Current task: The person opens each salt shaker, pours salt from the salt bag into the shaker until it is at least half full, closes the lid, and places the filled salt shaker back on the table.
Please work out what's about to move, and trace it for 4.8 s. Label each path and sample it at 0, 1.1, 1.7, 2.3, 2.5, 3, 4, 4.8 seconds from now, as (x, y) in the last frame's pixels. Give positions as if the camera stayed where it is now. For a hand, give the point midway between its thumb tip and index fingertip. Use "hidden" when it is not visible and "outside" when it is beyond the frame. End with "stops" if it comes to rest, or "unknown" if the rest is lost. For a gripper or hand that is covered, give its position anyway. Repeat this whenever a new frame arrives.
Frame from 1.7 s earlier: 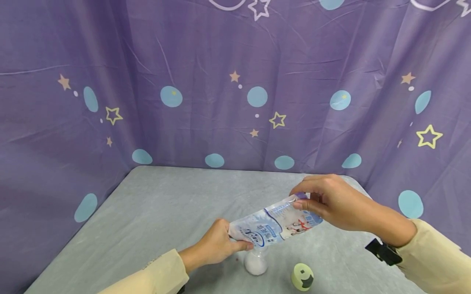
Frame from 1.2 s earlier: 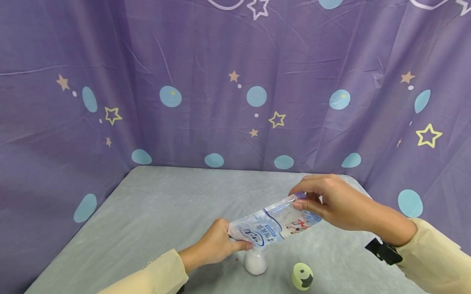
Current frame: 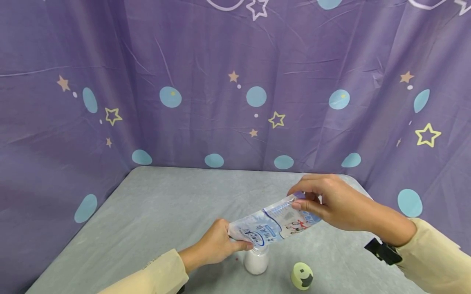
blue and white salt bag: (275, 220) (274, 220) (275, 220) (276, 221) (277, 222) (281, 222) (289, 223) (290, 225)
left hand: (248, 244) (248, 244) (248, 244) (247, 244) (247, 243) (247, 242) (248, 234) (248, 224)
right hand: (286, 204) (284, 203) (286, 204) (290, 204) (293, 204) (300, 207) (312, 215) (313, 228)

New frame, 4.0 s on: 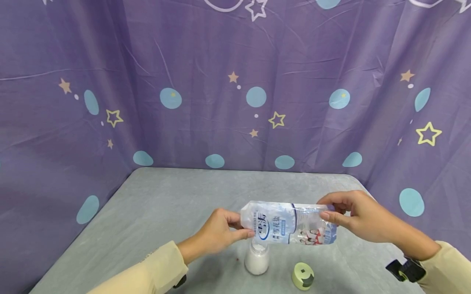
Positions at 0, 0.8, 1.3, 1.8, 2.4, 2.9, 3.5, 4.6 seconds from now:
blue and white salt bag: (289, 223) (289, 225) (288, 225) (285, 223) (280, 216) (270, 212) (264, 210) (263, 213)
left hand: (248, 234) (248, 224) (251, 216) (255, 211) (254, 203) (249, 195) (250, 193) (253, 194)
right hand: (312, 215) (313, 228) (308, 235) (302, 235) (293, 228) (280, 228) (270, 231) (266, 233)

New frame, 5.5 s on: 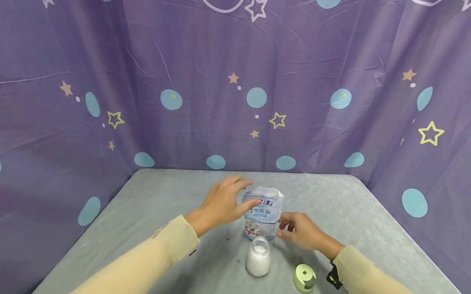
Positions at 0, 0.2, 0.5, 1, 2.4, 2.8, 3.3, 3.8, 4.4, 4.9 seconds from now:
light green shaker lid: (305, 278) (305, 278) (305, 278) (305, 278) (305, 278) (305, 278) (305, 278) (305, 278) (302, 275) (299, 264)
left hand: (251, 193) (246, 194) (236, 198) (225, 205) (226, 228) (226, 231) (226, 235) (229, 238) (232, 243) (238, 251)
right hand: (270, 230) (273, 228) (278, 225) (283, 226) (293, 253) (299, 265) (303, 275) (300, 278) (297, 276) (293, 264)

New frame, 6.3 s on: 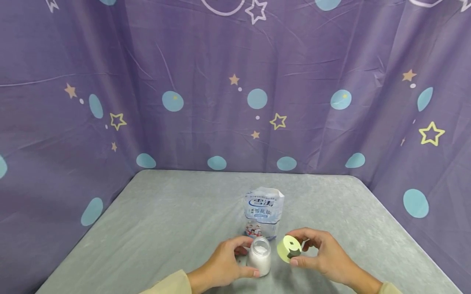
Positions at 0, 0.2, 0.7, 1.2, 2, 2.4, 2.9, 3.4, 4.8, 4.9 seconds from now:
light green shaker lid: (289, 249) (288, 248) (282, 243) (276, 241) (267, 240) (265, 241) (263, 243) (263, 243) (277, 245) (277, 245)
left hand: (254, 258) (256, 258) (258, 259) (258, 259) (259, 260) (259, 261) (259, 261) (259, 261) (268, 260) (268, 260)
right hand: (282, 248) (281, 247) (276, 242) (269, 240) (260, 240) (257, 242) (255, 244) (254, 245) (270, 247) (270, 249)

